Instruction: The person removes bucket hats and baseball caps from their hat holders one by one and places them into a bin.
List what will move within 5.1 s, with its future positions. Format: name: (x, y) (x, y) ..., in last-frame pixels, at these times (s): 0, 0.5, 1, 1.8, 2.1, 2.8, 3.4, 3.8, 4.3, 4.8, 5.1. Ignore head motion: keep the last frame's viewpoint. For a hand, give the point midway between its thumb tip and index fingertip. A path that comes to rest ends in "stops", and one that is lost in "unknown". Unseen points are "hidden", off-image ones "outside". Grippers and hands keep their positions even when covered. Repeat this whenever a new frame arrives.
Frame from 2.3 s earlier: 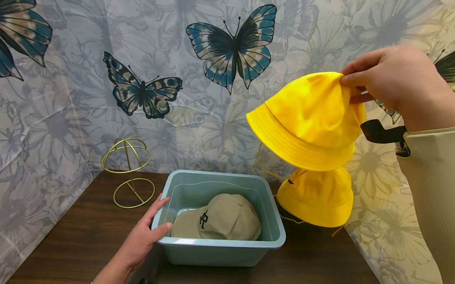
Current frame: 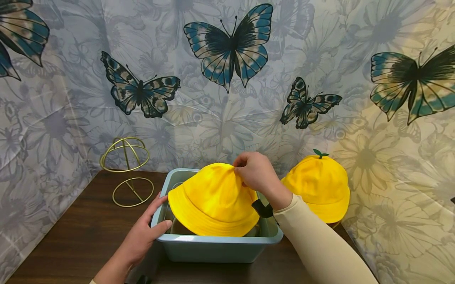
yellow bucket hat with green sprout: (213, 200) (213, 205) (211, 210) (212, 212) stops
right hand: (240, 171) (236, 177) (229, 184) (229, 189) (231, 184) (266, 176) (314, 160) (332, 151) (329, 155) (326, 159) (326, 161)

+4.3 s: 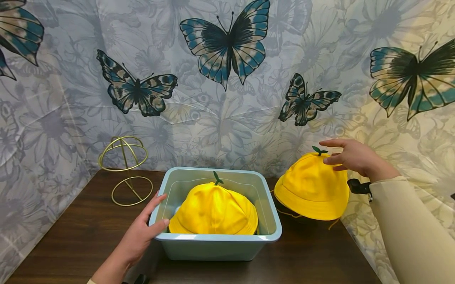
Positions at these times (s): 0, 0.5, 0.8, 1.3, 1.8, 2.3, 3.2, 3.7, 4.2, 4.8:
yellow bucket hat with green sprout: (313, 187) (313, 187) (313, 187) (310, 189) (310, 190) (310, 187) (337, 172) (339, 152) (326, 140) (306, 131)
right hand: (328, 152) (325, 156) (325, 158) (325, 160) (326, 160) (330, 156) (362, 139) (375, 117) (363, 98) (349, 80)

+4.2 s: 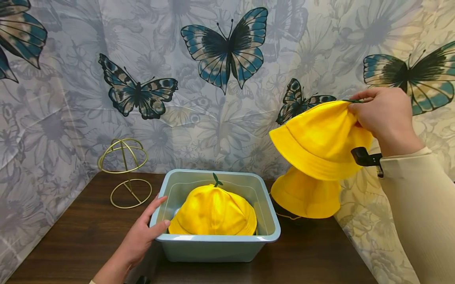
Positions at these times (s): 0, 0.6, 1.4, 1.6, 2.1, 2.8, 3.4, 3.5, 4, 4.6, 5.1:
yellow bucket hat with green sprout: (323, 140) (305, 130) (257, 138) (241, 154) (218, 185) (215, 194) (214, 198) (213, 198) (214, 202) (210, 209) (209, 210)
right hand: (357, 102) (343, 85) (291, 84) (273, 103) (250, 141) (243, 156) (239, 164) (238, 164) (240, 171) (227, 184) (226, 188)

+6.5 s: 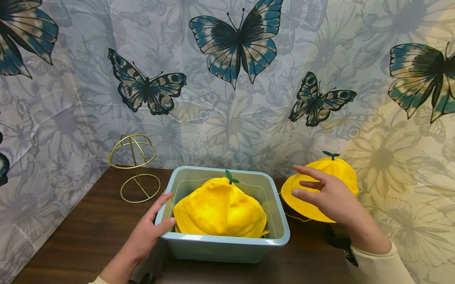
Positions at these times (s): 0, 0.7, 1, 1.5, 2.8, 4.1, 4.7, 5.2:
yellow bucket hat with green sprout: (321, 183) (321, 183) (321, 183) (321, 183) (321, 192) (324, 180) (320, 185) (323, 181)
right hand: (300, 179) (356, 164) (355, 159) (344, 159) (337, 164) (348, 149) (339, 155) (340, 148)

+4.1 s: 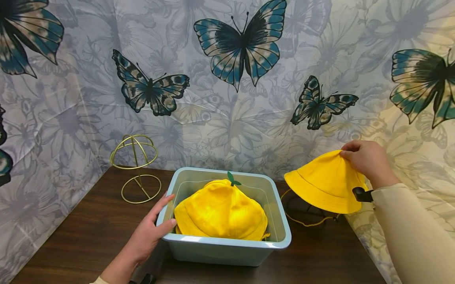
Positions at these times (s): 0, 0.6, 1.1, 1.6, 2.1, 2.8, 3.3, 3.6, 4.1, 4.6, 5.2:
yellow bucket hat with green sprout: (328, 183) (324, 187) (327, 183) (327, 173) (334, 161) (352, 160) (341, 149) (332, 121) (295, 127) (256, 133) (228, 169)
right hand: (349, 153) (340, 158) (341, 151) (349, 140) (363, 130) (393, 124) (384, 107) (380, 71) unknown

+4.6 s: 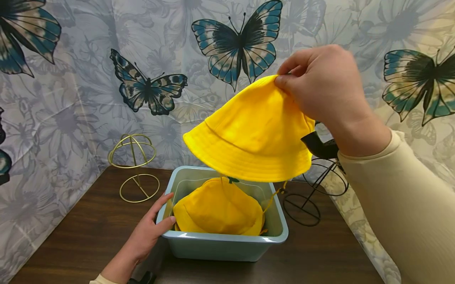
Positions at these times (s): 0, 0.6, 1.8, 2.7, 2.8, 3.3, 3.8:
yellow bucket hat with green sprout: (254, 132) (226, 167) (222, 201) (218, 205) stops
right hand: (287, 74) (255, 126) (240, 168) (230, 179) (233, 178) (273, 190) (311, 206)

